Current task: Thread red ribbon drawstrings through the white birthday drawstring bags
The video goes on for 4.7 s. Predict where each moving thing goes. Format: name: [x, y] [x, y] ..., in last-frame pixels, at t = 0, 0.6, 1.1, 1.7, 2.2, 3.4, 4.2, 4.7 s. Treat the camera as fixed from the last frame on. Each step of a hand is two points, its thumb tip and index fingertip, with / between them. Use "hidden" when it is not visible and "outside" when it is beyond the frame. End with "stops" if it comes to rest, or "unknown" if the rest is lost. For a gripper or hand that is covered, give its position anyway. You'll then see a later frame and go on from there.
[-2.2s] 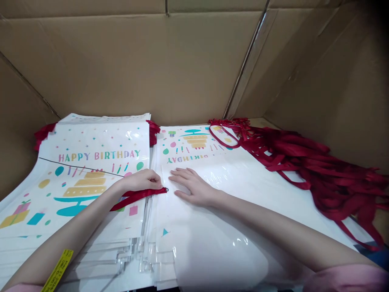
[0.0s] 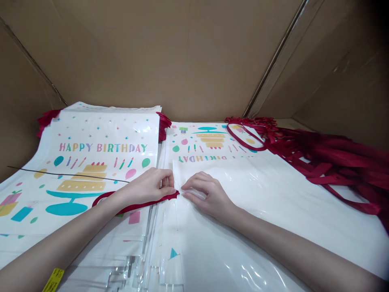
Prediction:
thin metal threading rod: [94, 177] [107, 187] [125, 188] [160, 190] [124, 192] hidden hidden hidden
red ribbon drawstring: [143, 204] [137, 206] [142, 202] [159, 199] [163, 202] [179, 196] [180, 197] [371, 210]
white birthday drawstring bag: [249, 227] [257, 241] stops
left hand: [177, 190]/[171, 192] [156, 182]/[150, 188] [117, 185]/[113, 190] [158, 185]/[152, 190] [125, 193]/[120, 198] [170, 188]/[174, 192] [183, 190]/[181, 188] [192, 198]/[194, 175]
right hand: [184, 193]/[183, 191] [194, 203]/[181, 196] [193, 207]/[178, 200] [191, 209]/[179, 194] [192, 209]/[182, 191] [192, 209]/[182, 187] [192, 209]/[182, 183] [197, 196]/[192, 163]

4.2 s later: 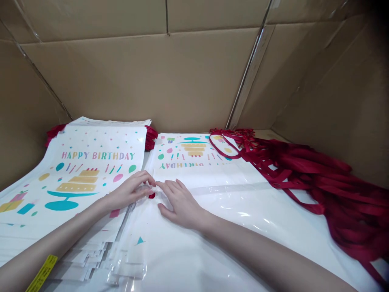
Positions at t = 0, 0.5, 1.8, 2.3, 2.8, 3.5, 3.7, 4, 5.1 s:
thin metal threading rod: hidden hidden [323, 204] [275, 176] [237, 154] [194, 162] stops
red ribbon drawstring: [151, 195] [284, 203] [306, 208] [310, 207] [310, 207] [288, 203] [292, 201] [300, 201] [285, 196]
left hand: [153, 189]/[155, 188] [160, 196]/[166, 178] [168, 208]/[178, 197] [167, 206]/[177, 197] [168, 207]/[177, 198] [146, 193]/[148, 188] [146, 198]/[148, 191] stops
right hand: [160, 205]/[155, 184] [166, 195]/[164, 168] [320, 187]/[323, 193] unknown

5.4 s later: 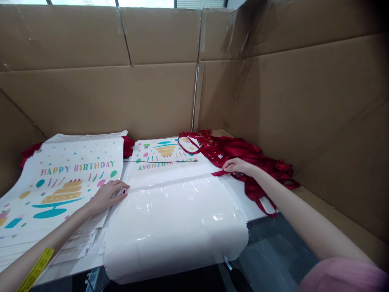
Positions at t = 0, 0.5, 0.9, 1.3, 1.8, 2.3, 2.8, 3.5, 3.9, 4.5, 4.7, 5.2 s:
thin metal threading rod: [160, 161] [160, 161] [160, 161] [160, 161] [160, 161] [160, 161] [160, 161] [160, 161] [160, 161] [160, 161] [162, 159] [160, 146]
red ribbon drawstring: hidden hidden hidden [194, 140] [200, 144] [159, 125] [124, 194] [157, 162] [181, 158] [186, 162] [184, 162] [188, 163]
left hand: [127, 192]/[130, 189] [127, 193]/[129, 189] [136, 183]/[136, 183] [208, 162]/[210, 161] [195, 150]/[194, 152] [141, 87]/[137, 79] [96, 129]/[81, 98] [107, 148]/[106, 143] [117, 157]/[116, 153] [155, 159]/[156, 157] [151, 156]/[151, 159] [146, 147]/[145, 150]
right hand: [223, 171]/[224, 171] [222, 169]/[224, 169] [185, 198]/[180, 182] [186, 187]/[183, 172] [220, 167]/[217, 164] [212, 163]/[210, 153] [134, 187]/[135, 156] [198, 170]/[202, 179] unknown

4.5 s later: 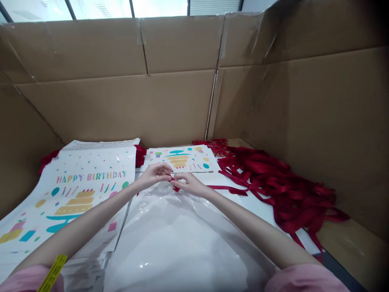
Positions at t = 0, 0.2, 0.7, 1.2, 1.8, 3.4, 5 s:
thin metal threading rod: [177, 173] [175, 172] [173, 158] [131, 186] [94, 209] [89, 219] outside
red ribbon drawstring: [210, 187] [206, 185] [211, 187] [218, 194] [205, 199] [200, 206] [122, 223]
left hand: [171, 176]/[171, 172] [165, 169]/[164, 171] [160, 159]/[158, 162] [97, 198]/[99, 197] [62, 225]/[70, 224] [65, 231]/[75, 230] outside
right hand: [170, 183]/[174, 190] [174, 201]/[172, 203] [186, 206]/[183, 209] [174, 188]/[175, 190] [164, 187]/[166, 193] [156, 189]/[158, 196] [168, 165]/[173, 169]

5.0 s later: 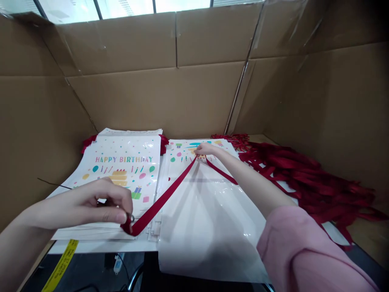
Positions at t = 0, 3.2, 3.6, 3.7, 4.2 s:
thin metal threading rod: [82, 193] [119, 168] [125, 166] [127, 165] [126, 163]
red ribbon drawstring: [173, 187] [139, 211] [139, 209] stops
left hand: [130, 217]/[125, 227] [160, 180]/[153, 183] [165, 178]/[158, 181] [168, 178]/[161, 181] [172, 177]/[162, 184]

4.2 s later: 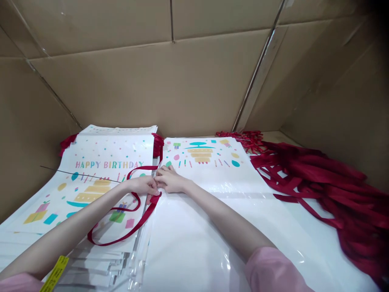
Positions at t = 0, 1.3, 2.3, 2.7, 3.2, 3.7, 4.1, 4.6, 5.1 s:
thin metal threading rod: [100, 178] [106, 177] [118, 181] [122, 181] [126, 183] [123, 183] [142, 186] hidden hidden
red ribbon drawstring: [115, 241] [120, 240] [117, 232] [116, 227] [129, 209] [131, 206] [140, 197] [123, 187] [129, 188]
white birthday drawstring bag: [219, 231] [219, 232] [218, 231] [219, 231] [219, 231] [219, 229] [214, 229] [212, 237] [212, 237]
left hand: [163, 193]/[150, 202] [162, 189]/[155, 191] [154, 185]/[152, 189] [151, 184]/[148, 188] [122, 175]/[123, 173] [84, 182]/[82, 176] [131, 187]/[131, 175] [168, 207]/[163, 183] [198, 212]/[196, 192]
right hand: [158, 186]/[160, 187] [159, 184]/[159, 190] [159, 183]/[159, 189] [160, 181]/[160, 187] [162, 181]/[162, 187] [162, 181]/[162, 187] [157, 180]/[156, 185] [168, 171]/[165, 172] [271, 190]/[273, 195]

